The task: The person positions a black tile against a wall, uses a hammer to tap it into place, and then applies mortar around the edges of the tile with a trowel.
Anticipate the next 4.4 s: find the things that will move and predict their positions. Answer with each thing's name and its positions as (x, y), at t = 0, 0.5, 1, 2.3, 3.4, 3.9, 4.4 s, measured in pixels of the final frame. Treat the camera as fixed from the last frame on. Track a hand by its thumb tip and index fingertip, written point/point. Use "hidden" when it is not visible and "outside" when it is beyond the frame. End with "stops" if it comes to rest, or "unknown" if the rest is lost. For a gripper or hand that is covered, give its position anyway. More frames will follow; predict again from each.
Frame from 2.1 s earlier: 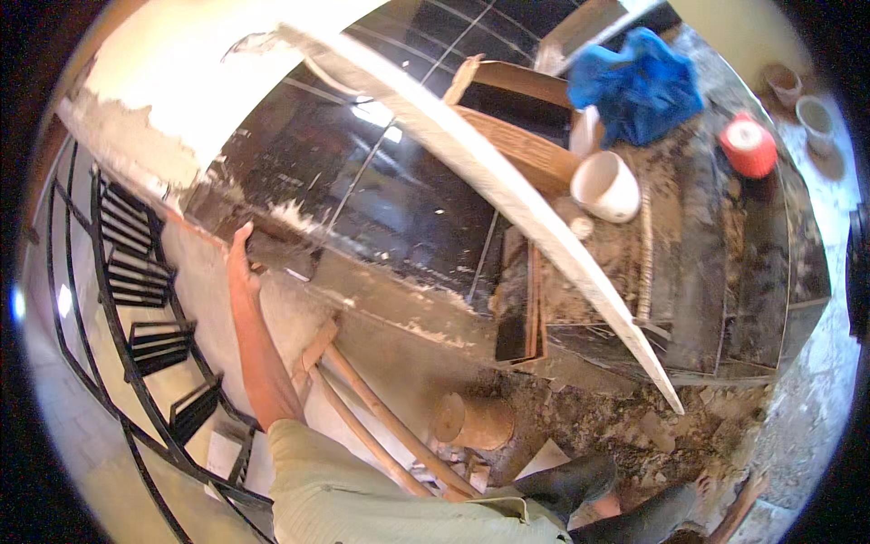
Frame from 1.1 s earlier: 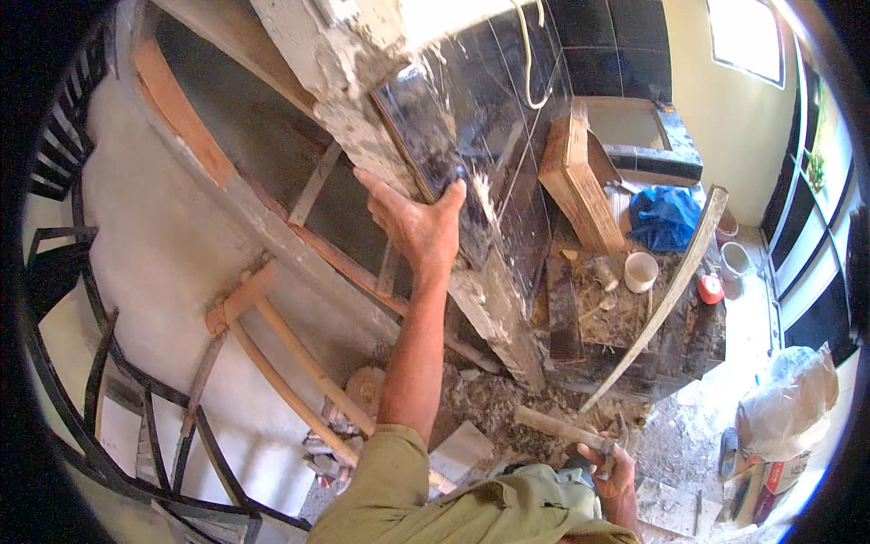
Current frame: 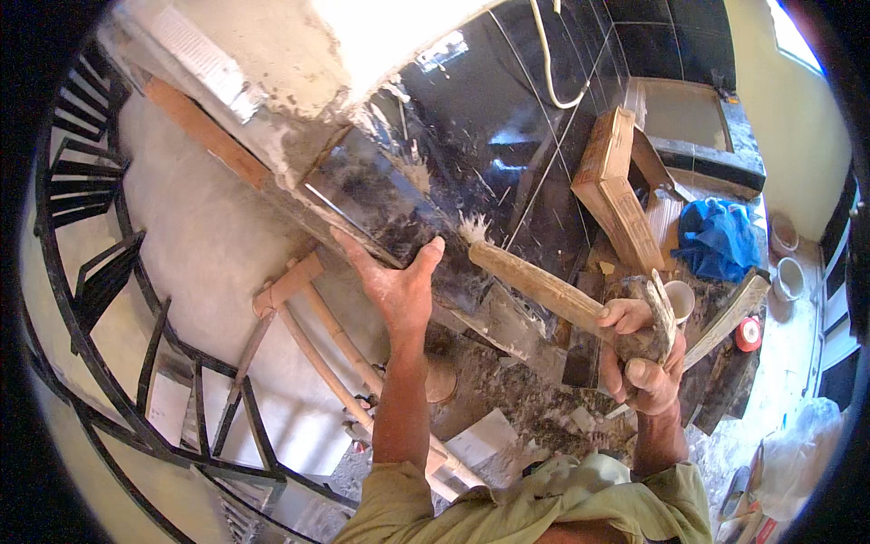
claw hammer with wooden handle: (578, 307) (570, 295) (571, 283) (566, 275) (533, 229) (528, 224) (578, 245)
narrow black glossy tile: (391, 218) (386, 217) (383, 219) (387, 217) (408, 208) (395, 211) (386, 213)
right hand: (639, 370)/(624, 321) (622, 350)/(610, 309) (629, 348)/(618, 302) (625, 328)/(609, 285) (639, 301)/(624, 233) (624, 307)/(602, 232) (648, 319)/(637, 262)

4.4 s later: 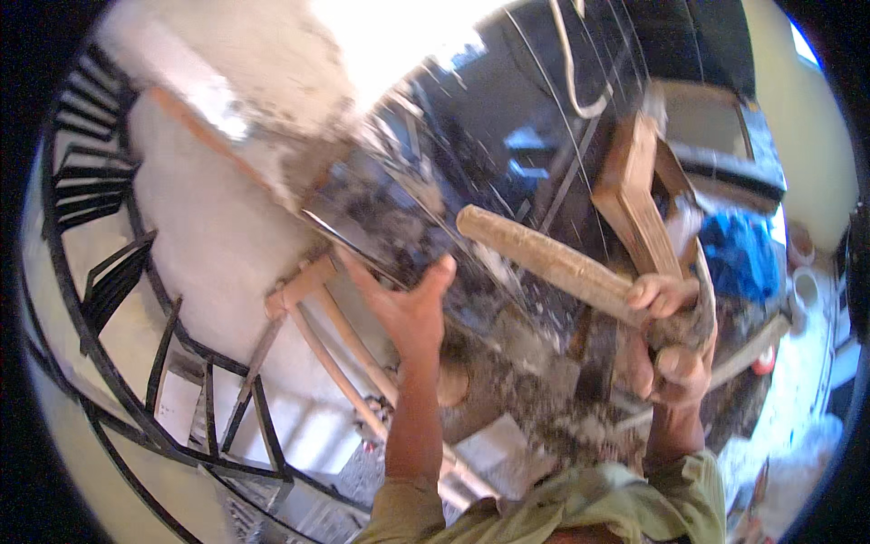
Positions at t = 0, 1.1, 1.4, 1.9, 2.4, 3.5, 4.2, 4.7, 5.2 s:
claw hammer with wooden handle: (595, 283) (563, 355) (546, 354) (545, 354) (545, 354) (580, 349) (581, 337) (580, 335) (586, 310)
narrow black glossy tile: (397, 234) (404, 264) (401, 261) (407, 262) (406, 262) (401, 257) (393, 243) (397, 236) (401, 229)
left hand: (446, 264)/(356, 243) (429, 261)/(376, 237) (421, 258)/(375, 236) (438, 265)/(380, 237) (435, 264)/(386, 234) (448, 266)/(374, 232) (453, 263)/(359, 239) (457, 266)/(358, 243) (451, 264)/(358, 246)
right hand: (662, 365)/(655, 302) (621, 370)/(610, 357) (601, 368)/(590, 355) (597, 371)/(588, 357) (601, 373)/(592, 357) (635, 381)/(627, 360) (623, 391)/(621, 351) (625, 390)/(620, 351) (638, 380)/(635, 327)

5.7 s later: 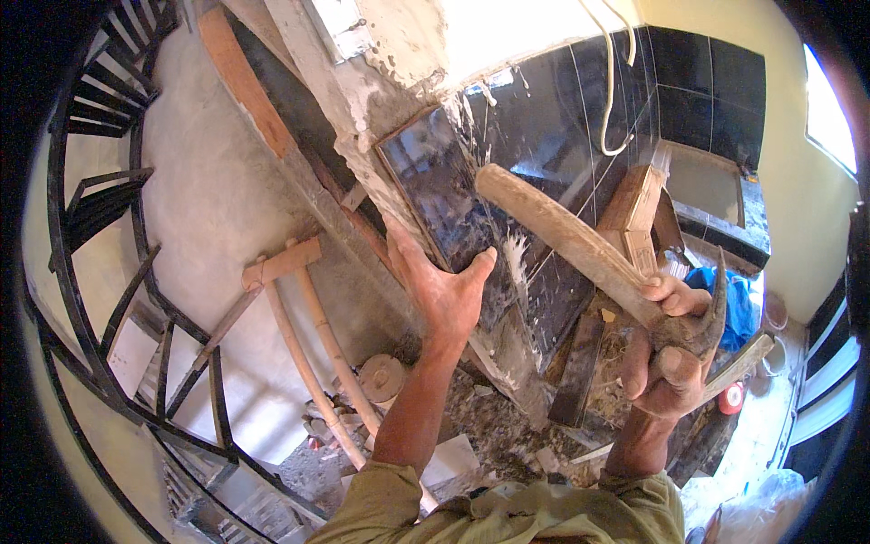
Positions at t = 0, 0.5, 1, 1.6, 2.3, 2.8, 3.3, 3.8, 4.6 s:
claw hammer with wooden handle: (608, 269) (604, 259) (595, 274) (590, 272) (598, 294) (600, 284) (582, 273) (588, 271) (595, 290)
narrow black glossy tile: (446, 200) (454, 200) (436, 202) (427, 201) (432, 207) (428, 203) (454, 197) (465, 199) (441, 199)
right hand: (668, 357)/(662, 295) (670, 345)/(663, 282) (634, 359)/(633, 297) (631, 359)/(630, 301) (629, 385)/(643, 330) (638, 379)/(651, 315) (655, 371)/(658, 315) (663, 375)/(668, 305) (655, 378)/(656, 309)

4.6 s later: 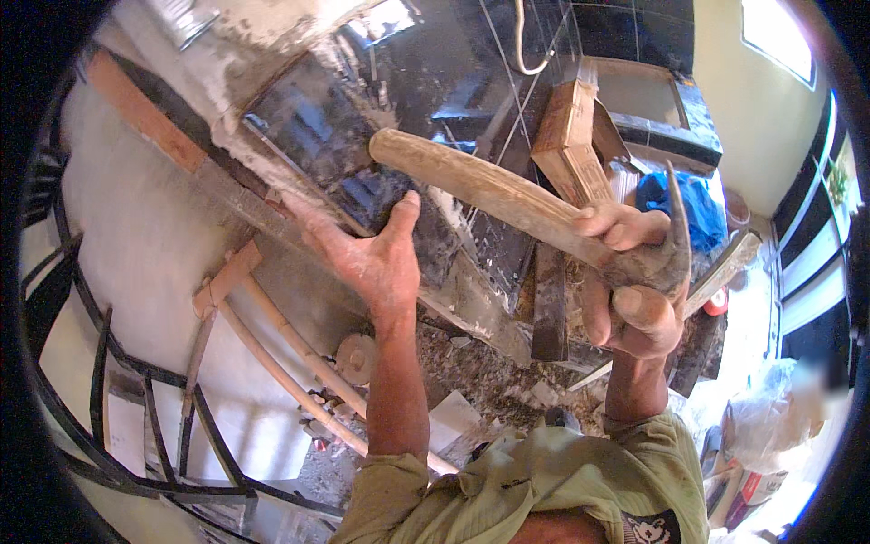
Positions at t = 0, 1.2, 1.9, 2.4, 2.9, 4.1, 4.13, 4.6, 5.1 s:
claw hammer with wooden handle: (546, 218) (545, 269) (539, 201) (536, 162) (551, 105) (528, 160) (529, 161) (579, 207) (559, 253)
narrow black glossy tile: (347, 160) (339, 164) (359, 156) (366, 149) (371, 148) (358, 152) (356, 154) (349, 161) (338, 168)
left hand: (406, 199)/(294, 191) (403, 201)/(292, 189) (414, 201)/(298, 197) (416, 201)/(298, 197) (419, 200)/(295, 194) (415, 198)/(306, 195) (414, 198)/(303, 195) (404, 199)/(293, 187) (393, 192)/(277, 171)
right hand: (644, 309)/(627, 226) (606, 339)/(598, 288) (638, 306)/(624, 227) (670, 278)/(651, 189) (699, 223)/(660, 125) (657, 269)/(632, 172) (652, 269)/(625, 172) (657, 300)/(644, 224) (623, 316)/(611, 265)

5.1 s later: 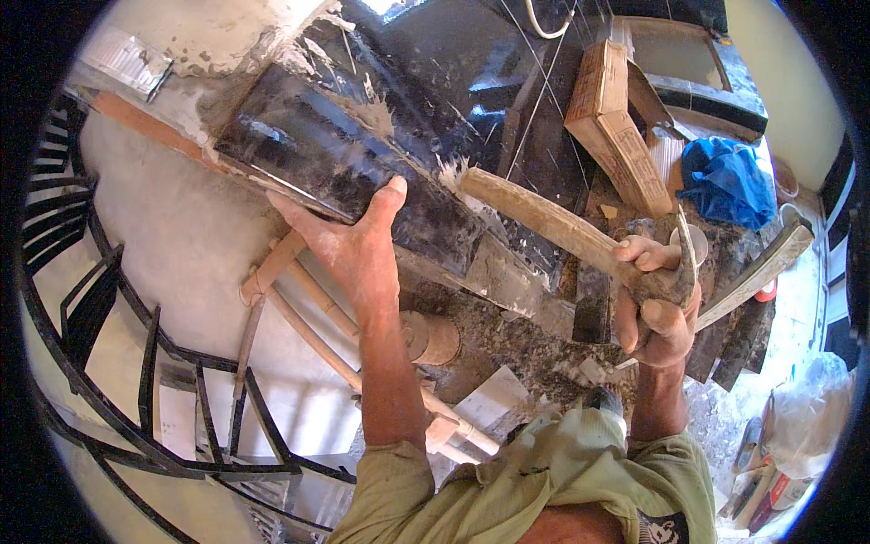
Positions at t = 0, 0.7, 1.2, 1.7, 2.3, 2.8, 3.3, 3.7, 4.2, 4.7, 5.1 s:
claw hammer with wooden handle: (585, 239) (581, 237) (580, 220) (538, 175) (526, 184) (514, 179) (498, 166) (464, 156) (482, 168) (464, 155) (482, 151)
narrow black glossy tile: (343, 165) (340, 161) (345, 152) (363, 140) (370, 132) (376, 124) (372, 128) (370, 133) (372, 133) (371, 133) (363, 141)
left hand: (400, 183)/(285, 174) (395, 189)/(295, 180) (396, 186)/(293, 178) (408, 177)/(298, 186) (413, 173)/(290, 186) (420, 174)/(293, 183) (416, 172)/(288, 185) (417, 175)/(293, 183) (418, 175)/(299, 184) (420, 174)/(302, 183) (409, 176)/(297, 185)
right hand: (654, 314)/(643, 254) (656, 325)/(647, 260) (659, 317)/(649, 247) (678, 298)/(658, 188) (691, 356)/(690, 212) (699, 387)/(697, 208) (683, 378)/(681, 206) (673, 387)/(680, 162) (649, 404)/(662, 186) (649, 385)/(641, 167) (637, 381)/(625, 188)

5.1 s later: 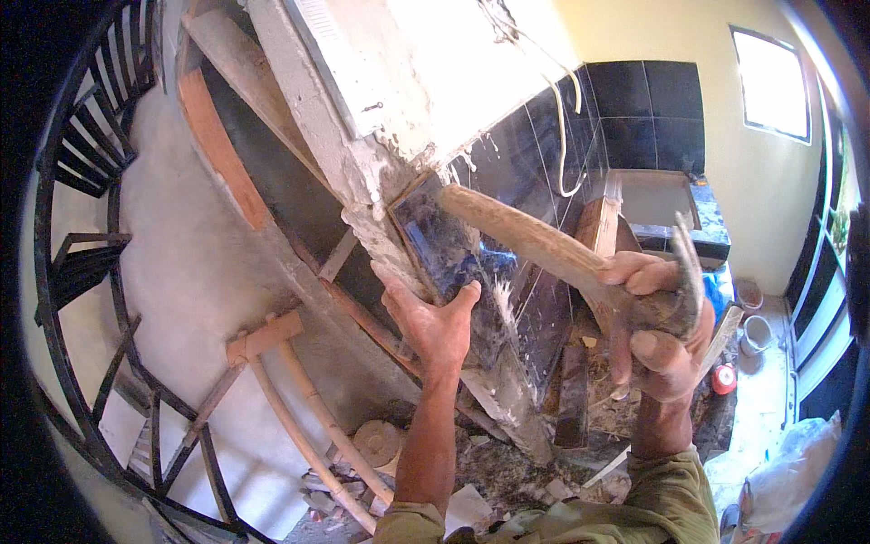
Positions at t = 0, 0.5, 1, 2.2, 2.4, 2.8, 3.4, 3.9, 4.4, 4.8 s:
claw hammer with wooden handle: (578, 265) (595, 281) (558, 276) (567, 264) (594, 253) (611, 245) (577, 256) (571, 255) (562, 259) (564, 260)
narrow black glossy tile: (443, 250) (432, 257) (433, 256) (420, 262) (428, 261) (425, 262) (420, 262) (418, 262) (424, 258) (428, 258)
left hand: (471, 284)/(377, 267) (466, 285)/(377, 269) (466, 286)/(380, 268) (455, 293)/(370, 264) (463, 289)/(382, 254) (464, 282)/(412, 258) (456, 276)/(405, 256) (454, 277)/(397, 254) stops
right hand: (640, 351)/(626, 282) (647, 356)/(640, 304) (618, 356)/(611, 303) (636, 320)/(625, 277) (643, 311)/(628, 268) (669, 301)/(645, 267) (630, 318)/(618, 271) (626, 316)/(613, 269) (619, 332)/(618, 285) (620, 340)/(621, 288)

